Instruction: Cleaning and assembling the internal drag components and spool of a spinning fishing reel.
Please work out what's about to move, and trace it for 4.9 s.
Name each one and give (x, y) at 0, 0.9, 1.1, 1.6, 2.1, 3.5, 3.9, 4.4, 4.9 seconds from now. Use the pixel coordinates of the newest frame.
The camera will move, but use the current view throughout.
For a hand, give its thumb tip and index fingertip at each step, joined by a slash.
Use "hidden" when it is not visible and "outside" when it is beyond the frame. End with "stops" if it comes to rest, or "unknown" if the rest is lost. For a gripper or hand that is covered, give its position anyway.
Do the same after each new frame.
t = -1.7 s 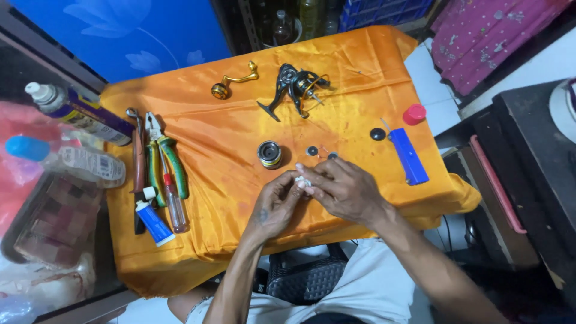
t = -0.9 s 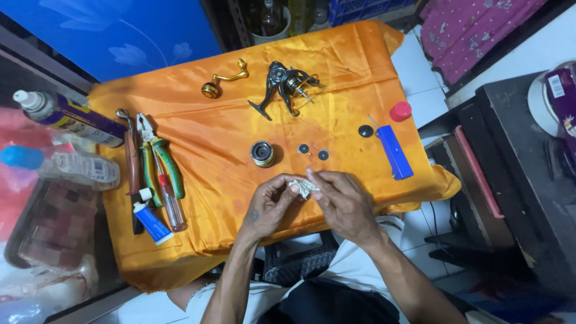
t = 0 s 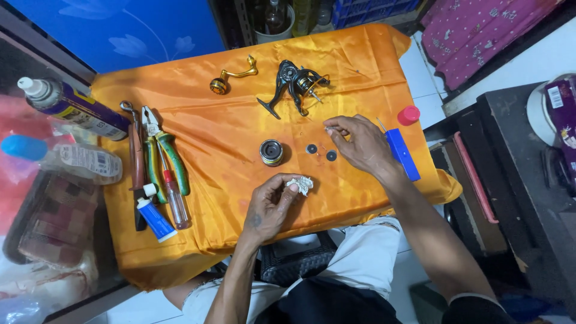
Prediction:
silver metal drag washer: (329, 131) (319, 140) (321, 134) stops
right hand: (331, 133)/(324, 124) (325, 139)/(316, 135) (327, 133)/(318, 129) (350, 126)/(344, 106) (347, 132)/(340, 126) (321, 147)/(310, 142) (322, 147)/(313, 127) (319, 145)/(307, 136) (319, 148)/(305, 139)

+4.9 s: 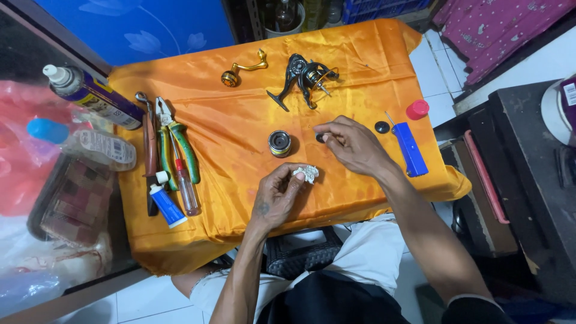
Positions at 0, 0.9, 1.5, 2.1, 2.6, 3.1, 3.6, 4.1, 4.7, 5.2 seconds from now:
crumpled white tissue: (308, 173) (293, 170) (290, 168) (299, 166) (297, 167) (303, 166) (301, 163) (302, 168) (294, 169) (295, 171)
black drag washer: (320, 138) (308, 156) (299, 170) hidden hidden hidden hidden hidden (303, 169) (298, 168)
left hand: (305, 172)/(312, 164) (301, 171)/(306, 161) (292, 167)/(302, 166) (298, 165)/(306, 161) (296, 169)/(304, 162) (294, 170)/(299, 163) (295, 165)/(300, 159) (297, 177)/(299, 160) (291, 170)/(295, 155) (289, 171)/(293, 156)
right hand: (327, 139)/(314, 131) (303, 173)/(298, 163) (301, 178)/(295, 159) (312, 164)/(307, 153) (302, 172)/(299, 157) (315, 164)/(313, 150) (307, 176)/(304, 171) (308, 164)/(307, 151) (304, 174)/(301, 161) (297, 167)/(295, 156)

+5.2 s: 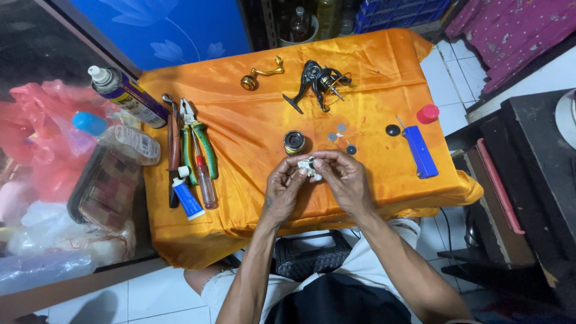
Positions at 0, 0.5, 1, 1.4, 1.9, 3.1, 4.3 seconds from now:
black drag washer: (312, 164) (317, 161) (322, 159) (326, 157) (310, 164) hidden hidden
right hand: (312, 164)/(310, 153) (305, 170)/(304, 157) (319, 165)/(313, 157) (330, 158)/(325, 149) (307, 166)/(307, 151) (311, 166)/(300, 162) (308, 175)/(295, 155)

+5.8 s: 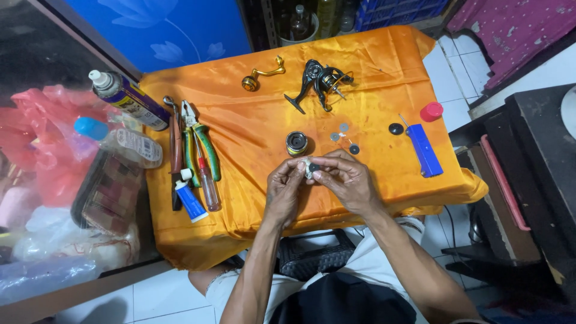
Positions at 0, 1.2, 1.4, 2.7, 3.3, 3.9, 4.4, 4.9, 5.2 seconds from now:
black drag washer: (314, 167) (311, 167) (315, 169) hidden (307, 168) (356, 142) (371, 127) (365, 129) (362, 130)
left hand: (307, 162)/(314, 157) (298, 163)/(308, 160) (295, 161)/(305, 159) (306, 162)/(316, 159) (304, 163)/(314, 161) (301, 165)/(311, 162) stops
right hand: (310, 176)/(310, 159) (314, 176)/(309, 169) (317, 177)/(323, 158) (312, 169)/(309, 161) (311, 177)/(306, 174) (357, 143)/(357, 137) (376, 127)/(369, 123) (356, 133)/(350, 131) (345, 135)/(344, 138)

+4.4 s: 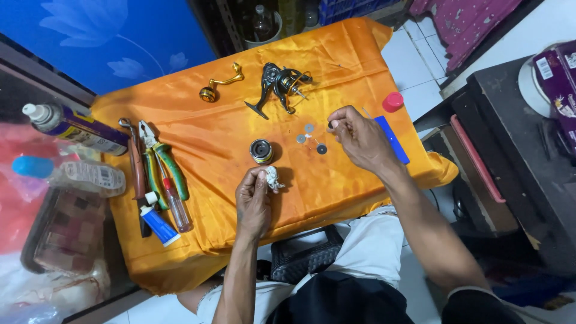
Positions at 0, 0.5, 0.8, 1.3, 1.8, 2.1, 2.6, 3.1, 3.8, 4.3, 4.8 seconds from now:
black drag washer: (331, 125) (327, 128) (324, 129) (320, 131) stops
silver metal drag washer: (301, 140) (301, 140) (301, 140) (301, 140) (301, 140) (297, 141) (284, 169) (278, 170) (270, 170) hidden hidden
left hand: (264, 171)/(273, 166) (263, 172)/(273, 169) (265, 172)/(274, 168) (264, 174)/(274, 175) (264, 172)/(273, 167) (264, 173)/(273, 169) (263, 171)/(274, 166) (265, 170)/(274, 163) (269, 173)/(275, 168) (276, 170)/(281, 160) (274, 178)/(274, 163)
right hand: (336, 125)/(329, 122) (319, 132)/(314, 131) (310, 135)/(309, 138) (418, 61)/outside (305, 142)/(303, 135) (301, 144)/(301, 140) (284, 170)/(285, 161) (269, 173)/(262, 162) (272, 176)/(265, 164) (273, 173)/(266, 162) (272, 166)/(265, 162)

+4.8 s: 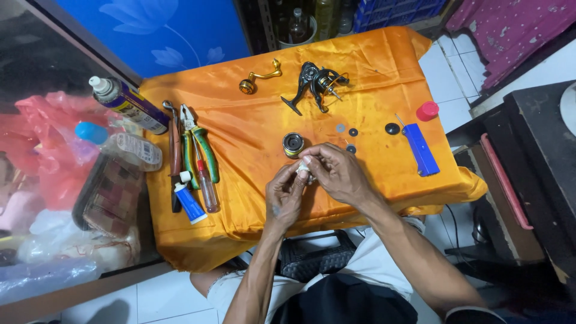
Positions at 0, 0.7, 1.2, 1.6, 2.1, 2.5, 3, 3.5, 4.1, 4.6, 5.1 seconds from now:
right hand: (306, 159)/(299, 154) (309, 165)/(301, 160) (304, 165)/(297, 151) (317, 156)/(316, 146) (310, 171)/(307, 168) (311, 166)/(310, 161) (312, 166)/(312, 159) (317, 164)/(312, 155) (309, 177)/(302, 155) (306, 172)/(302, 163) (300, 174)/(295, 163)

